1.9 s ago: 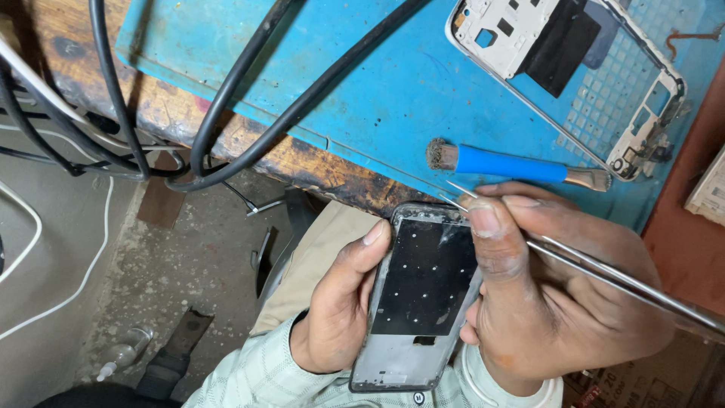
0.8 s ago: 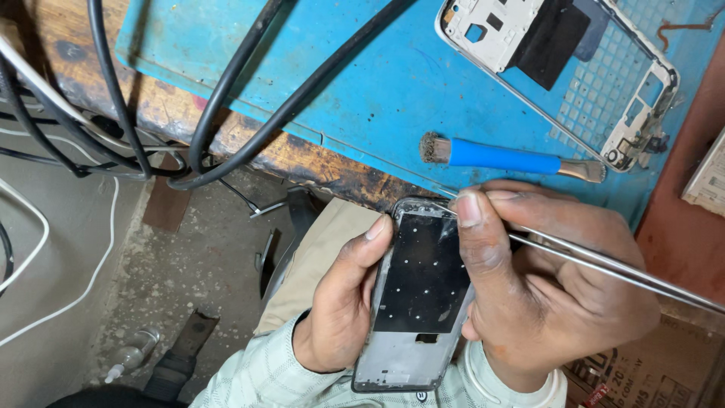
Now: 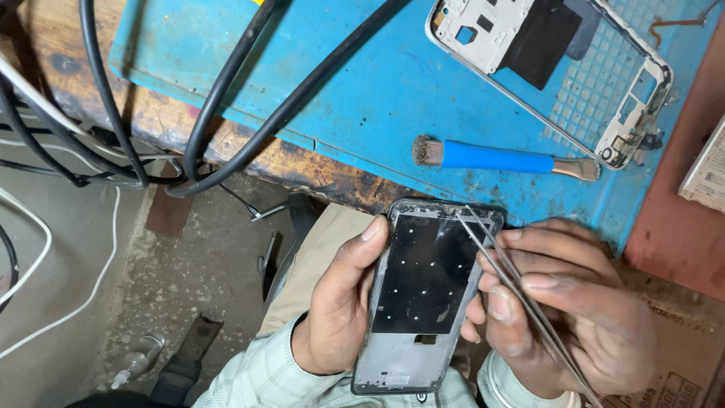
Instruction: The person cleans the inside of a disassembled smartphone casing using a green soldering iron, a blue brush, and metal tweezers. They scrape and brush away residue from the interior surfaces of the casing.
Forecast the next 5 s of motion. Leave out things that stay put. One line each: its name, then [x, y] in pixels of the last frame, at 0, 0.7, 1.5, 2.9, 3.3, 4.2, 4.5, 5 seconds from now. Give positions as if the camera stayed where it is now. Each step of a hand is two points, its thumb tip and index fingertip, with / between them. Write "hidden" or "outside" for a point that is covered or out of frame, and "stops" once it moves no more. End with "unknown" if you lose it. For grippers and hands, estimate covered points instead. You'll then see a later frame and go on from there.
phone chassis with black dotted sheet: [424, 297] [407, 293] [412, 304] [629, 289] [608, 273] [650, 203] [623, 191] [613, 177]
long metal tweezers: [528, 304] [535, 310] [607, 299] outside outside [690, 242] [584, 212] [562, 203]
left hand: [373, 217]/[470, 250] [347, 223]/[383, 209] [293, 209]/[445, 216] unknown
right hand: [501, 293]/[534, 265] [511, 301]/[542, 290] [582, 301]/[626, 286] [560, 374]/[678, 343] [604, 347]/[694, 318] [661, 262]/[704, 238] [535, 223]/[546, 180] [507, 221]/[504, 177]

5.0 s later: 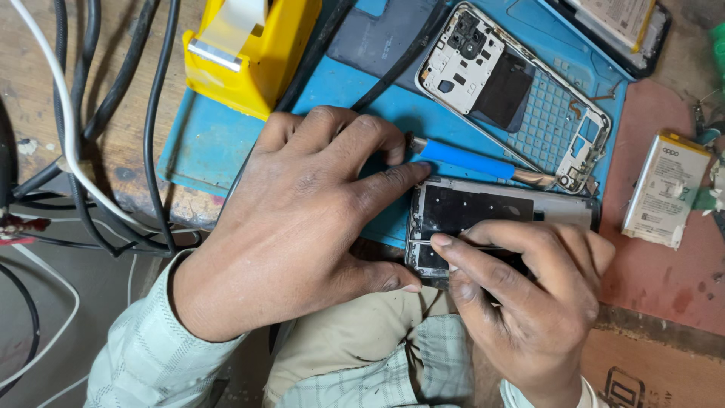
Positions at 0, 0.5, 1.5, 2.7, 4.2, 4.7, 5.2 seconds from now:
phone chassis with black dotted sheet: [501, 227] [505, 230] [533, 237] [525, 235] [514, 226] [510, 239] [499, 234]
long metal tweezers: [487, 248] [482, 261] [509, 259] [495, 255] [489, 242] [489, 226] [483, 212]
left hand: [400, 296]/[424, 170] [401, 297]/[428, 171] [412, 294]/[441, 170] [413, 298]/[440, 164] [409, 298]/[427, 165] [404, 298]/[424, 171] [399, 297]/[412, 169]
right hand: [457, 266]/[442, 234] [447, 281]/[437, 248] [466, 279]/[463, 248] [450, 273]/[441, 241] [451, 263]/[438, 230] [443, 243]/[432, 204] [446, 229]/[437, 199]

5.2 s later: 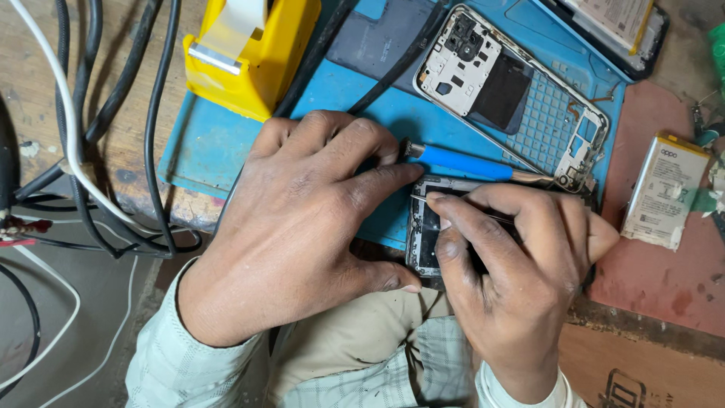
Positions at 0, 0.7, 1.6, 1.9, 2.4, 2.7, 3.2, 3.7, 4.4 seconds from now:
phone chassis with black dotted sheet: [501, 232] [503, 223] [508, 241] [508, 238] [493, 235] [491, 236] [477, 232] stops
long metal tweezers: [485, 212] [493, 203] [516, 230] [662, 244] [589, 272] [571, 244] [558, 237] [546, 212] [551, 220]
left hand: [402, 295]/[416, 170] [404, 291]/[420, 161] [399, 298]/[422, 172] [398, 292]/[416, 168] [398, 296]/[412, 167] [400, 298]/[411, 166] [394, 292]/[401, 174] stops
right hand: [448, 229]/[440, 199] [436, 225]/[431, 188] [489, 229]/[512, 205] [654, 269]/outside [491, 224]/[482, 202] [454, 224]/[472, 187] [439, 226]/[458, 187] [438, 217]/[449, 199] [432, 227]/[455, 205]

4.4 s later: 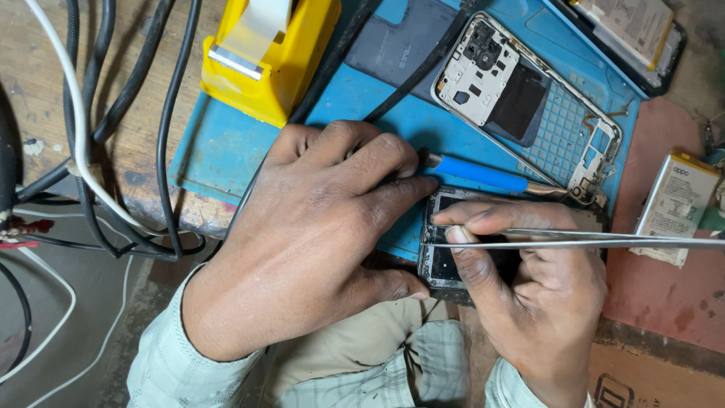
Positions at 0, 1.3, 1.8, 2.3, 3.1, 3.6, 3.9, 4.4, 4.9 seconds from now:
long metal tweezers: [583, 240] [564, 242] [567, 244] [585, 241] [587, 227] [586, 224] [585, 229] [580, 232] [584, 239]
left hand: [411, 301]/[430, 181] [409, 303]/[422, 190] [411, 304]/[425, 185] [414, 310]/[432, 188] [465, 310]/[451, 279] [471, 304]/[459, 281] [467, 303]/[456, 280] [470, 304]/[428, 267] [469, 309]/[429, 267]
right hand: [456, 238]/[482, 218] [452, 237]/[482, 215] [453, 240]/[481, 221] [468, 236]/[497, 216] [472, 223]/[514, 204] [467, 213]/[513, 192] [471, 204]/[522, 187] [467, 211]/[516, 192] [470, 213]/[517, 194]

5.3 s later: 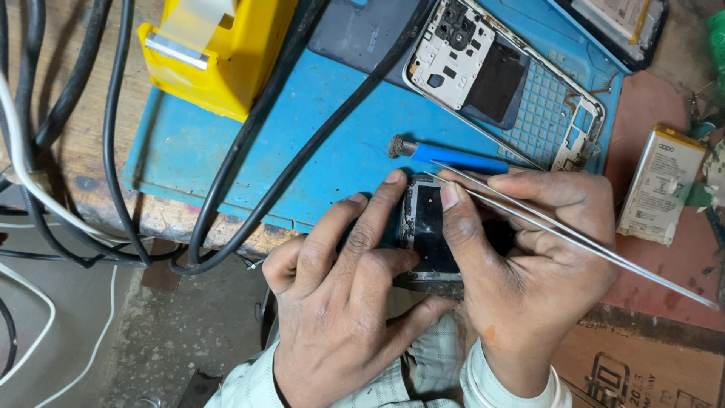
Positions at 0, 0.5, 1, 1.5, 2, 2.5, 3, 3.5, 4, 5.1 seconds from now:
phone chassis with black dotted sheet: [494, 233] [492, 234] [489, 231] [487, 234] [488, 234] [488, 233] [497, 231] [520, 264] [499, 229] [390, 308]
long metal tweezers: [573, 236] [564, 234] [559, 227] [566, 232] [561, 235] [561, 231] [620, 228] [676, 284] [680, 348] [602, 285]
left hand: [447, 303]/[398, 261] [446, 301]/[397, 262] [443, 296]/[396, 261] [441, 298]/[397, 265] [445, 297]/[397, 268] [460, 300]/[398, 269] [459, 289]/[397, 272] [485, 351]/[418, 294] [498, 318]/[465, 200] [328, 327]/[394, 285]
right hand: [455, 185]/[513, 176] [443, 191]/[498, 177] [445, 186]/[502, 172] [451, 186]/[511, 174] [448, 188]/[505, 179] [446, 188]/[500, 175] [513, 198]/[570, 202] [606, 261]/[645, 267] [613, 317]/[651, 325] [483, 249]/[525, 222]

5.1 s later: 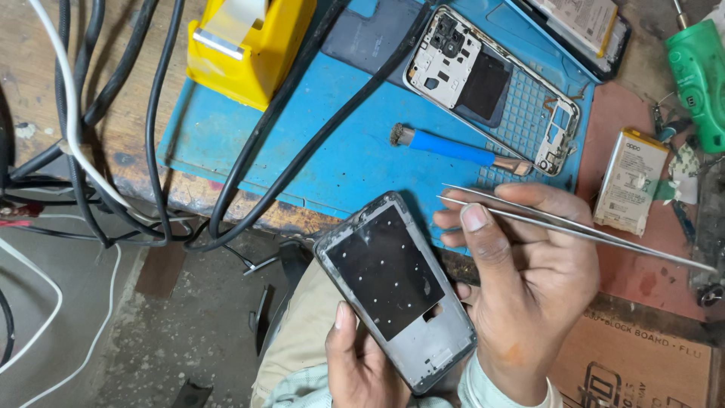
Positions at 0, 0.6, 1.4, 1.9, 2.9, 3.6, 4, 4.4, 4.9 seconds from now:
phone chassis with black dotted sheet: [395, 292] [394, 281] [395, 283] [393, 284] [394, 286] [393, 284] [393, 281] stops
long metal tweezers: [575, 229] [525, 201] [523, 205] [522, 205] [522, 209] [520, 216] [530, 251] [526, 248] [537, 305]
left hand: [338, 311]/[398, 272] [338, 295]/[432, 285] [338, 299]/[437, 291] [337, 300]/[441, 295] [339, 303]/[439, 296] [338, 305]/[431, 288] [341, 302]/[429, 283] [339, 303]/[429, 284] [337, 297]/[427, 281]
right hand: [477, 210]/[510, 187] [438, 195]/[480, 189] [437, 193]/[478, 187] [438, 193]/[479, 188] [442, 202]/[484, 194] [441, 205]/[480, 203] [454, 239]/[492, 237] [448, 241]/[484, 233] [458, 287]/[490, 274]

